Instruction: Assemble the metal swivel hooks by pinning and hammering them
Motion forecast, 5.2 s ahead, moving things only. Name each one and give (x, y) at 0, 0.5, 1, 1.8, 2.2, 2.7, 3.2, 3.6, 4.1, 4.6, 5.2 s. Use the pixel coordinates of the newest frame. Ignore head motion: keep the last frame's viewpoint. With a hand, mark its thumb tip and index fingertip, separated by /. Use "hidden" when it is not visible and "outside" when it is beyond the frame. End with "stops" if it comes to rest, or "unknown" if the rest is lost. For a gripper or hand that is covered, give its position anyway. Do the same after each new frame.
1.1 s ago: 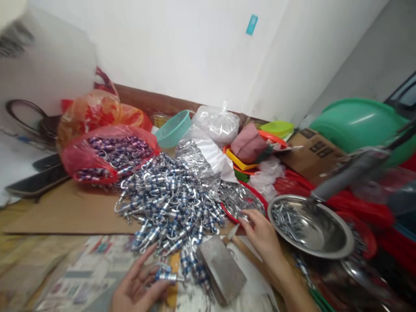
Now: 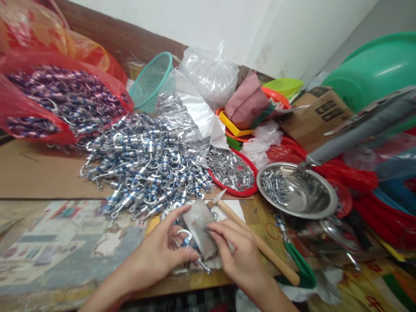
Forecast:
wooden-handled hammer: (254, 237) (254, 237) (254, 237) (246, 228) (254, 268) (252, 235) (244, 233) stops
blue and silver swivel hook: (192, 247) (193, 248) (193, 247) (195, 247) (195, 248) (194, 249) (159, 240) (151, 212) (189, 253) stops
left hand: (200, 252)/(191, 209) (200, 257)/(187, 207) (199, 259)/(189, 206) (202, 257)/(189, 205) (200, 259)/(189, 207) (200, 258)/(196, 223) (145, 232)/(149, 230) (136, 209)/(143, 203) (185, 253)/(185, 219) (191, 254)/(196, 241) (186, 245)/(189, 246)
right hand: (216, 232)/(204, 228) (217, 238)/(207, 244) (197, 238)/(191, 242) (238, 228)/(236, 223) (256, 279)/(237, 252) (240, 234)/(237, 212) (230, 178)/(230, 173) (237, 174)/(233, 170) (196, 240)/(193, 241) (200, 248)/(207, 236) (201, 278)/(181, 268)

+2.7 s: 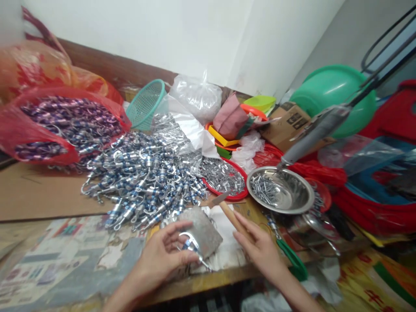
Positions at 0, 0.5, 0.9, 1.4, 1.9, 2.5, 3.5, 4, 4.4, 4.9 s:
blue and silver swivel hook: (193, 249) (162, 239) (153, 217) (188, 249) (190, 248) (190, 248) (193, 252) (194, 247) (192, 242) (192, 242)
small metal pin: hidden hidden hidden hidden hidden hidden (225, 180) (213, 187) hidden hidden
left hand: (199, 255)/(193, 226) (150, 232)/(152, 233) (141, 215)/(145, 209) (185, 249)/(183, 221) (190, 249)/(194, 237) (185, 242)/(188, 244) (193, 240)/(182, 220) (193, 237)/(180, 216) (193, 240)/(186, 218) (194, 242)/(194, 225)
right hand: (234, 232)/(230, 214) (222, 184)/(222, 180) (228, 179)/(224, 177) (194, 237)/(191, 238) (197, 242)/(203, 232) (199, 268)/(182, 257) (228, 183)/(224, 183) (218, 189)/(215, 190) (197, 248)/(197, 252) (198, 254)/(200, 256)

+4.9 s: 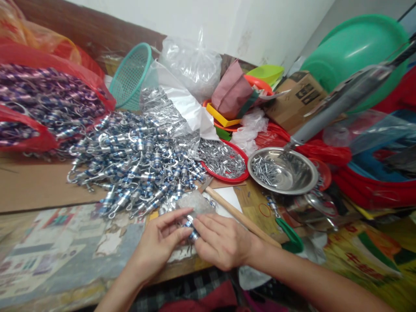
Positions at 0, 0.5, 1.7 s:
wooden-handled hammer: (238, 215) (238, 215) (234, 207)
left hand: (194, 229)/(194, 211) (194, 229)/(197, 224) (194, 227)/(191, 225)
right hand: (199, 242)/(201, 242) (200, 251)/(192, 245) (226, 210)/(220, 194)

